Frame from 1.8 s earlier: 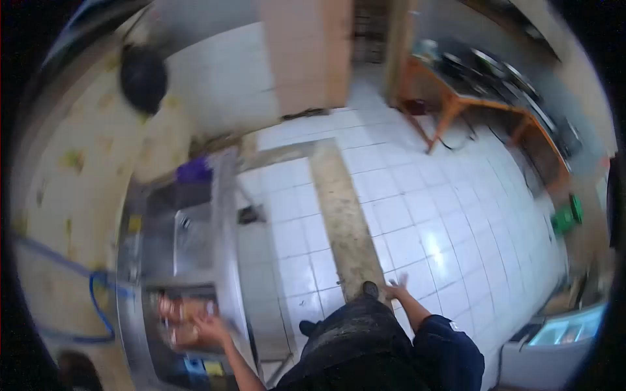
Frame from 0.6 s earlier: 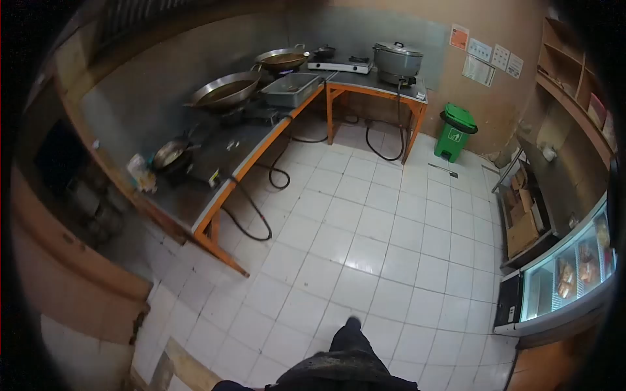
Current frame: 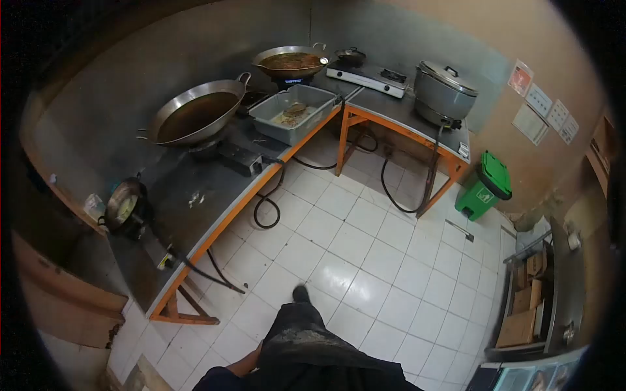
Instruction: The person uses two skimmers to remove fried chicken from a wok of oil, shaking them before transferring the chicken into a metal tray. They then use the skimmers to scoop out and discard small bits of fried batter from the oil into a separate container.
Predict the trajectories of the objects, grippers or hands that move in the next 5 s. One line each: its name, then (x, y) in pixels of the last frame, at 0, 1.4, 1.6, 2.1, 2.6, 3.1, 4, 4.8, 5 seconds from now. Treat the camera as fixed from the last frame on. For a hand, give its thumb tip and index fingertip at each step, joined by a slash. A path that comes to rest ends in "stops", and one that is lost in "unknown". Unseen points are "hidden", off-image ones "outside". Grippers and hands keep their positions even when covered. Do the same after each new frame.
small wire mesh skimmer: (296, 112) (319, 71) (319, 45) (305, 27) (292, 39) (292, 38) (300, 39) (317, 26) (317, 28)
left hand: (278, 337)/(274, 336) (274, 122)/(266, 127) (274, 120)/(268, 126) (274, 120)/(266, 128) (275, 119)/(268, 127) (275, 122)/(268, 131) (275, 120)/(264, 129) stops
right hand: (369, 326)/(370, 326) (339, 77)/(338, 82) (345, 53)/(342, 56) (323, 37)/(324, 40) (308, 54)/(310, 55) (307, 53)/(308, 53) (308, 50)/(308, 50) (333, 39)/(336, 39) (334, 41)/(336, 39)

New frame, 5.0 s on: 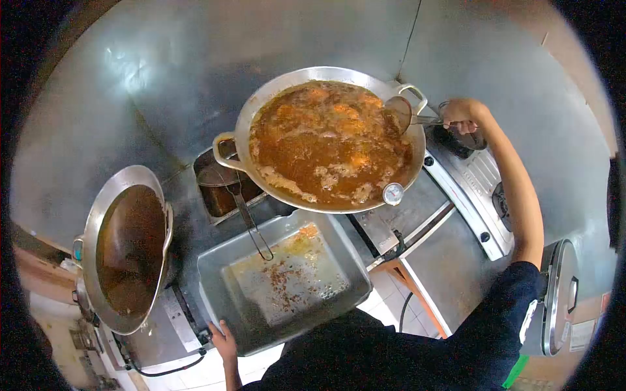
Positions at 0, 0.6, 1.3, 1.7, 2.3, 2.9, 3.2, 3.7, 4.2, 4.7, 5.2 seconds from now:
small wire mesh skimmer: (409, 118) (358, 122) (327, 128) (348, 123) (418, 143) (361, 142) (346, 123) (347, 103) (383, 109) (405, 121) (422, 121)
batch of fried chicken pieces: (335, 119) (324, 124) (286, 140) (306, 154) (317, 154) (301, 143) (293, 133) (298, 116) (315, 139) stops
left hand: (222, 321)/(209, 321) (222, 321)/(211, 321) (221, 323)/(212, 322) (220, 324)/(214, 323) (221, 324)/(218, 325) (220, 323)/(216, 324) (221, 323)/(217, 324) (226, 308)/(217, 305) (287, 250)/(277, 245) (394, 258)/(395, 264) (393, 253)/(392, 257)
right hand: (450, 128)/(457, 125) (384, 123)/(384, 125) (380, 126)/(381, 119) (409, 123)/(408, 108) (465, 141)/(469, 139) (387, 142)/(390, 147) (372, 124)/(378, 126) (396, 101)/(392, 95) (448, 139)/(446, 136) (457, 172)/(452, 153) (465, 162)/(462, 148)

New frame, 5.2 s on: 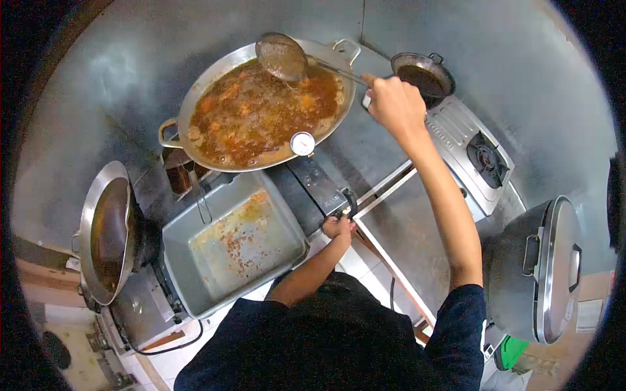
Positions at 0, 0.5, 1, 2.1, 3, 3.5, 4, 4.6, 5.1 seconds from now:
small wire mesh skimmer: (304, 62) (327, 75) (287, 64) (257, 71) (261, 66) (269, 72) (291, 58) (317, 52) (331, 60)
large wire mesh skimmer: (189, 167) (189, 167) (189, 167) (162, 184) (150, 214) (156, 203) (124, 140) (179, 100) (180, 121)
left hand: (346, 214)/(344, 218) (346, 219)/(343, 224) (209, 197)/(196, 187) (156, 211)/(164, 219) (158, 251)/(166, 257) (165, 250)/(176, 255) (117, 206)/(126, 217) (156, 134)/(146, 138) (144, 126)/(135, 142)
right hand: (373, 94)/(368, 79) (378, 108)/(380, 102) (358, 87)/(350, 73) (332, 99)/(334, 83) (337, 114)/(338, 96) (348, 128)/(346, 105) (366, 114)/(369, 93) (393, 85)/(393, 67) (367, 56)/(370, 49)

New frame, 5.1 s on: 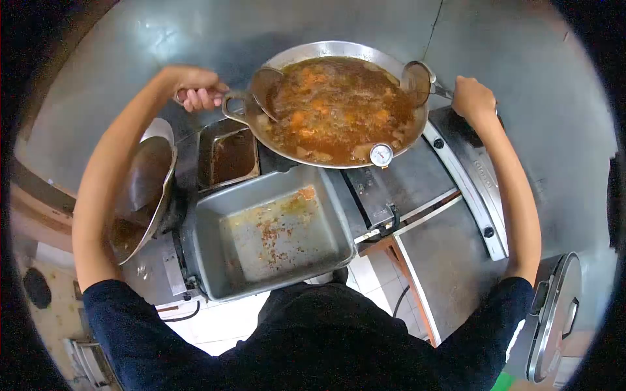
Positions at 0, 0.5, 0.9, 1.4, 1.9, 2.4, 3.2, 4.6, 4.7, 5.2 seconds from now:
small wire mesh skimmer: (427, 87) (392, 96) (368, 84) (359, 81) (358, 64) (362, 59) (352, 41) (320, 51) (320, 51) (328, 52)
large wire mesh skimmer: (255, 96) (270, 101) (290, 109) (306, 101) (324, 96) (315, 101) (287, 90) (291, 98) (297, 96) (309, 99)
batch of fried chicken pieces: (331, 108) (330, 108) (329, 82) (327, 81) (333, 77) (327, 80) (318, 84) (320, 89) (322, 87) (323, 84)
left hand: (227, 89)/(214, 102) (252, 106)/(242, 120) (281, 112)/(276, 125) (297, 98)/(297, 106) (312, 92)/(300, 97) (296, 107)/(281, 112) (266, 109)/(248, 119) (287, 120)/(276, 130) (288, 115)/(286, 129) (305, 115)/(310, 120)
right hand: (460, 95)/(462, 89) (419, 97)/(422, 97) (395, 85)/(401, 87) (396, 94)/(396, 85) (395, 82)/(395, 83) (404, 64)/(402, 65) (404, 31)/(391, 28) (370, 45)/(360, 41) (369, 45)/(361, 40) (373, 53)/(371, 48)

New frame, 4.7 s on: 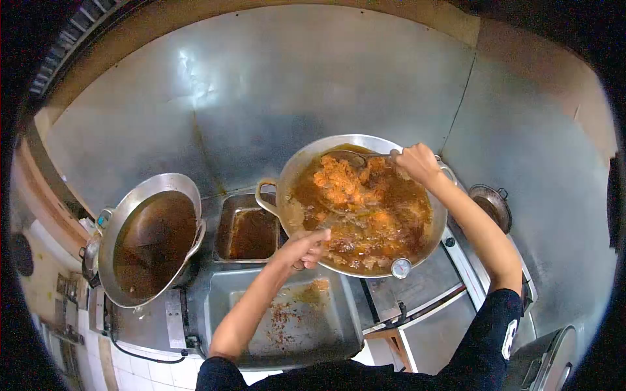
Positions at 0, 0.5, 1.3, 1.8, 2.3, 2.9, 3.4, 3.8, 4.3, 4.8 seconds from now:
small wire mesh skimmer: (360, 158) (367, 160) (382, 152) (412, 148) (423, 221) (384, 238) (367, 250) (373, 252) (361, 261) (356, 264)
large wire mesh skimmer: (338, 212) (347, 214) (348, 221) (341, 231) (335, 241) (339, 233) (342, 245) (350, 245) (340, 253) (333, 257)
batch of fried chicken pieces: (349, 182) (357, 181) (363, 186) (354, 197) (356, 210) (357, 190) (360, 201) (369, 200) (354, 206) (348, 212)
left hand: (328, 230)/(323, 243) (341, 229)/(345, 234) (337, 283)/(332, 268) (324, 305)/(321, 283) (305, 305)/(311, 280) (316, 318)/(316, 291) (321, 324)/(319, 299) (331, 328)/(326, 305) (329, 331)/(322, 309) (324, 342)/(318, 320)
right hand: (406, 158)/(399, 152) (407, 167)/(406, 161) (438, 172)/(425, 158) (469, 188)/(463, 174) (464, 256)/(462, 258) (404, 267)/(409, 265) (368, 278)/(372, 283) (374, 279)/(380, 286) (363, 289)/(368, 294) (356, 296)/(364, 301)

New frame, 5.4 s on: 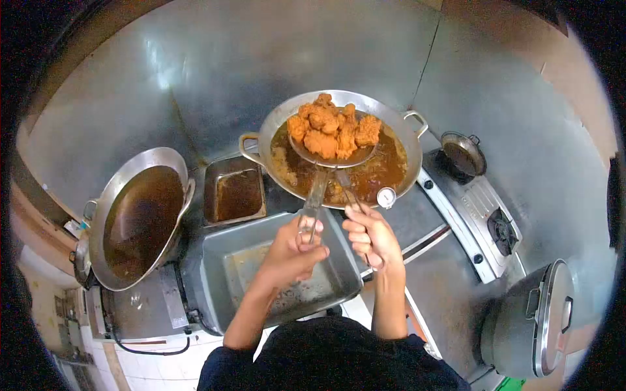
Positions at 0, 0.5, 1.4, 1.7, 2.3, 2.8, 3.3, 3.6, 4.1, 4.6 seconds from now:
small wire mesh skimmer: (344, 182) (347, 179) (347, 181) (347, 167) (347, 179) (343, 167) (341, 155) (339, 171) (343, 157) (343, 197)
large wire mesh skimmer: (325, 168) (327, 166) (325, 172) (324, 157) (325, 171) (320, 156) (318, 143) (320, 161) (321, 145) (323, 190)
batch of fried chicken pieces: (332, 127) (334, 124) (330, 128) (329, 110) (329, 130) (326, 110) (322, 94) (323, 116) (326, 97) (326, 152)
left hand: (328, 252)/(323, 226) (333, 257)/(325, 235) (336, 261)/(329, 240) (334, 254)/(326, 230) (332, 259)/(325, 238) (332, 250)/(325, 228) (332, 244)/(325, 220) (333, 253)/(325, 231) (334, 249)/(328, 222) (334, 267)/(327, 244)
right hand: (349, 208)/(358, 213) (353, 211)/(361, 212) (357, 214)/(363, 215) (358, 203)/(365, 206) (352, 215)/(360, 214) (350, 205)/(357, 205) (347, 199)/(357, 198) (344, 210)/(353, 209) (348, 200)/(359, 199) (344, 227)/(353, 224)

